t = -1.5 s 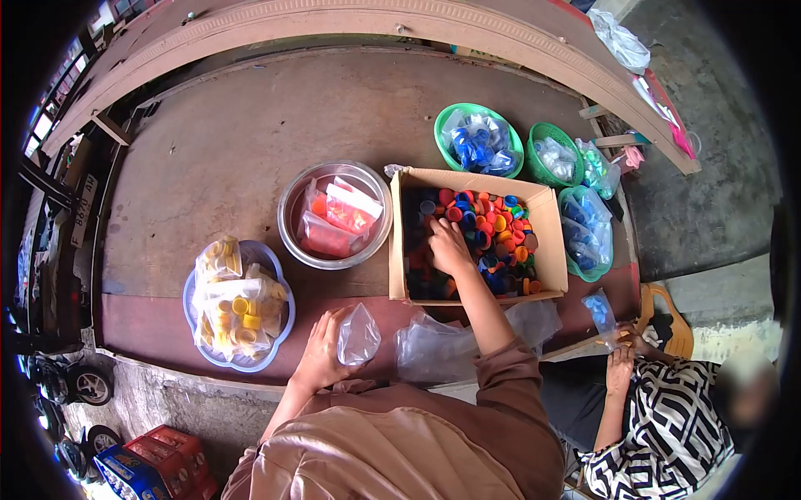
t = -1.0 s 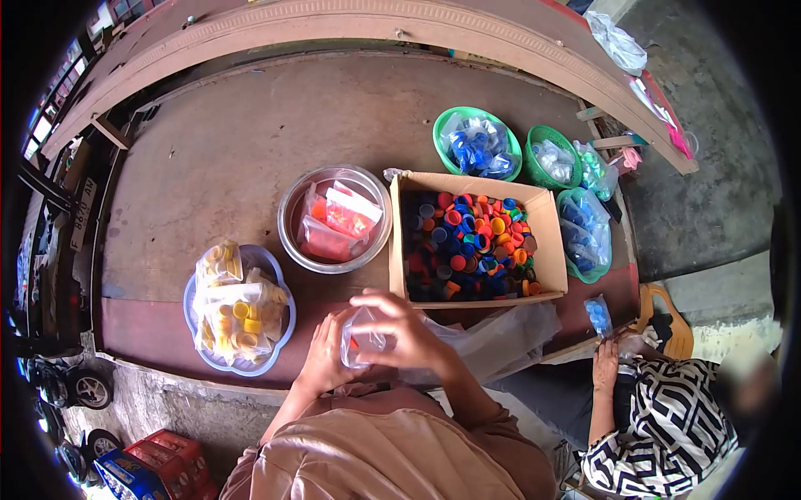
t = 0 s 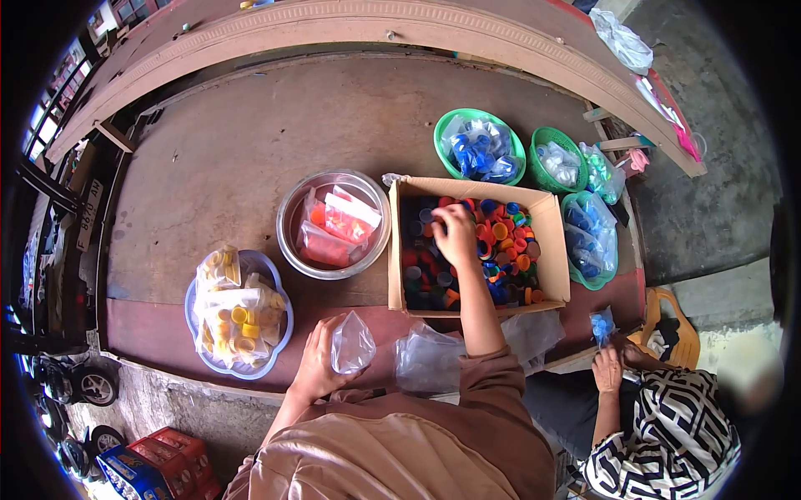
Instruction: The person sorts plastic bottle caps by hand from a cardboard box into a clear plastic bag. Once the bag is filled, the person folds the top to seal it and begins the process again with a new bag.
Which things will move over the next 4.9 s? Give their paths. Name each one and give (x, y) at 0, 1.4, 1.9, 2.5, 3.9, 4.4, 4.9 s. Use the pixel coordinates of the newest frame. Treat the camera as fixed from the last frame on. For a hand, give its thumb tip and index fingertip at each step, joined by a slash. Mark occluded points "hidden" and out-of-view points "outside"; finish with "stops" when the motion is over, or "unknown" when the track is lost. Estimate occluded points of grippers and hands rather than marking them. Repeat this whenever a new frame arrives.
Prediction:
clear plastic bag: (352, 344) (360, 363) (351, 350) (356, 334) (335, 385) (336, 393) (294, 412)
orange bottle cap: hidden hidden (493, 210) (448, 229) (324, 374) (319, 385) hidden
left hand: (364, 366)/(343, 317) (370, 380)/(348, 334) (365, 370)/(339, 323) (372, 356)/(342, 305) (349, 430)/(261, 402) (350, 407)/(299, 356) (340, 426)/(225, 380)
right hand: (437, 225)/(438, 213) (363, 372)/(361, 347) (485, 205)/(494, 201) (446, 238)/(453, 223) (372, 340)/(365, 319) (414, 313)/(416, 301) (445, 264)/(452, 253)

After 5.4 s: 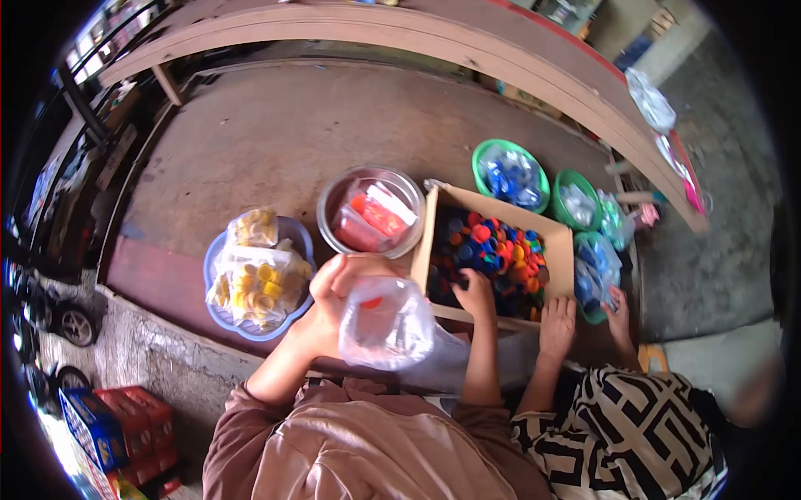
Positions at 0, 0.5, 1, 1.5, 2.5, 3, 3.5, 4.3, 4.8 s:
clear plastic bag: (386, 322) (356, 321) (375, 315) (374, 309) (380, 306) (380, 308) (388, 308) (381, 303) (377, 301)
left hand: (400, 316)/(340, 258) (372, 351)/(326, 274) (386, 346)/(350, 269) (383, 341)/(347, 265) (388, 337)/(360, 263) (388, 338)/(359, 265) (398, 338)/(370, 267) (391, 332)/(360, 263) (389, 329)/(356, 262)
right hand: (455, 285)/(462, 272) (501, 242)/(501, 229) (481, 247)/(484, 243) (479, 225)/(486, 223) (496, 246)/(491, 236) (503, 253)/(508, 241) (411, 306)/(413, 291) (482, 233)/(492, 235) (485, 237)/(498, 234)

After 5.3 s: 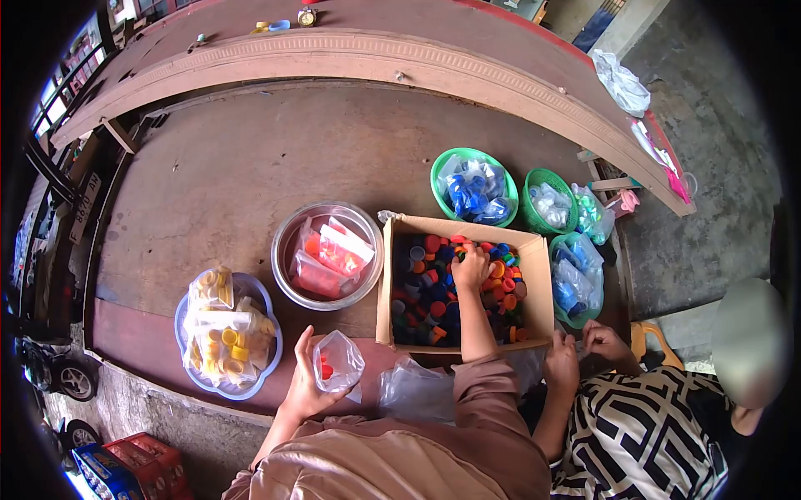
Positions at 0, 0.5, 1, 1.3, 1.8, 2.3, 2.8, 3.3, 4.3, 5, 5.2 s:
clear plastic bag: (337, 362) (336, 365) (345, 378) (340, 379) (343, 378) (341, 384) (340, 390) (340, 390) (340, 397) (336, 393) (340, 390)
left hand: (354, 384)/(307, 327) (353, 388)/(306, 329) (361, 402)/(320, 341) stops
right hand: (455, 259)/(466, 247) (461, 252)/(470, 250) (353, 388)/(346, 376) (456, 279)/(455, 275) (462, 296)/(466, 287) (470, 292)/(476, 284) (395, 329)/(403, 308) (487, 310)/(494, 306) (400, 345)/(406, 325) (498, 297)/(504, 296) (500, 304)/(506, 303)

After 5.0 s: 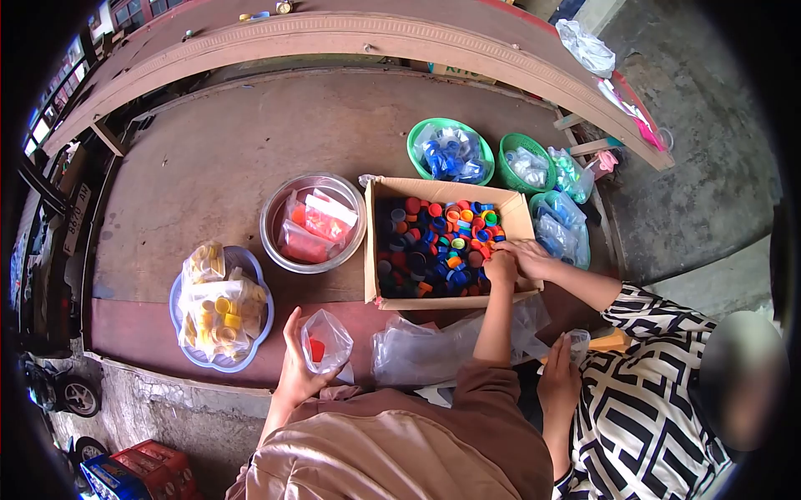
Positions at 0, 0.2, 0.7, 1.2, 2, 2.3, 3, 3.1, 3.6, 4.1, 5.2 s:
clear plastic bag: (325, 343) (329, 340) (333, 342) (330, 342) (333, 335) (337, 336) (337, 329) (337, 329) (331, 327) (339, 328) (329, 341)
orange bottle cap: hidden hidden hidden hidden (485, 268) (411, 280) (330, 330) (330, 329) hidden hidden hidden
left hand: (343, 364)/(296, 310) (345, 363)/(301, 307) (347, 364)/(307, 307) (346, 363)/(302, 308) (348, 359)/(306, 302) (353, 360)/(311, 302) (349, 354)/(312, 297) (350, 353)/(312, 295) (344, 353)/(308, 295) (351, 352)/(318, 293) (343, 364)/(303, 310)
right hand: (482, 254)/(489, 253) (486, 261)/(491, 261) (410, 279)/(414, 274) (481, 271)/(482, 269) (480, 281)/(487, 272) (411, 288)/(411, 270) (472, 246)/(483, 238) (482, 227)/(493, 220) (498, 221)/(507, 217) (443, 276)/(449, 260) (447, 253)/(452, 248)

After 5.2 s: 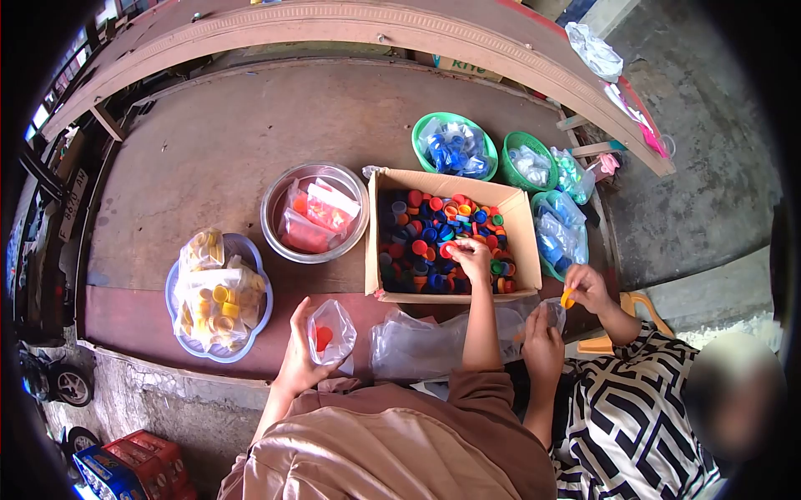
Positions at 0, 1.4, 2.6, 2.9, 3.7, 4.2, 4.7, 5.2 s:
orange bottle cap: hidden hidden hidden hidden hidden hidden (463, 223) (379, 288)
right hand: (448, 247)/(454, 243) (450, 221)/(456, 219) (364, 308)/(361, 293) (451, 225)/(459, 228) (455, 226)/(452, 223) (457, 242)/(474, 230) (460, 227)/(473, 225) (386, 290)/(384, 277)

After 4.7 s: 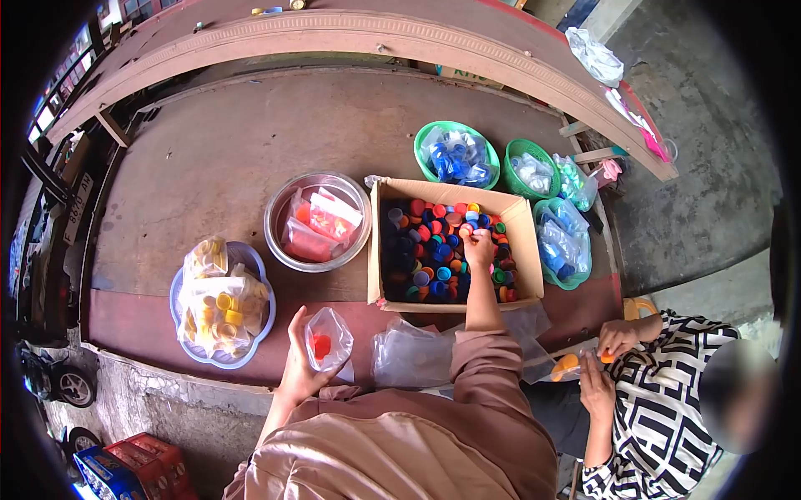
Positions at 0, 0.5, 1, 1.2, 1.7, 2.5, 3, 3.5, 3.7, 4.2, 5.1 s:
orange bottle cap: (466, 231) (380, 297) hidden hidden hidden hidden hidden hidden hidden hidden hidden
right hand: (463, 235)/(475, 233) (387, 298)/(385, 285) (462, 247)/(462, 240) (470, 239)/(472, 240) (459, 246)/(460, 234) (466, 239)/(465, 229) (467, 236)/(473, 236) (353, 330)/(349, 310) (443, 239)/(439, 230) (488, 254)/(497, 252) (492, 253)/(498, 248)

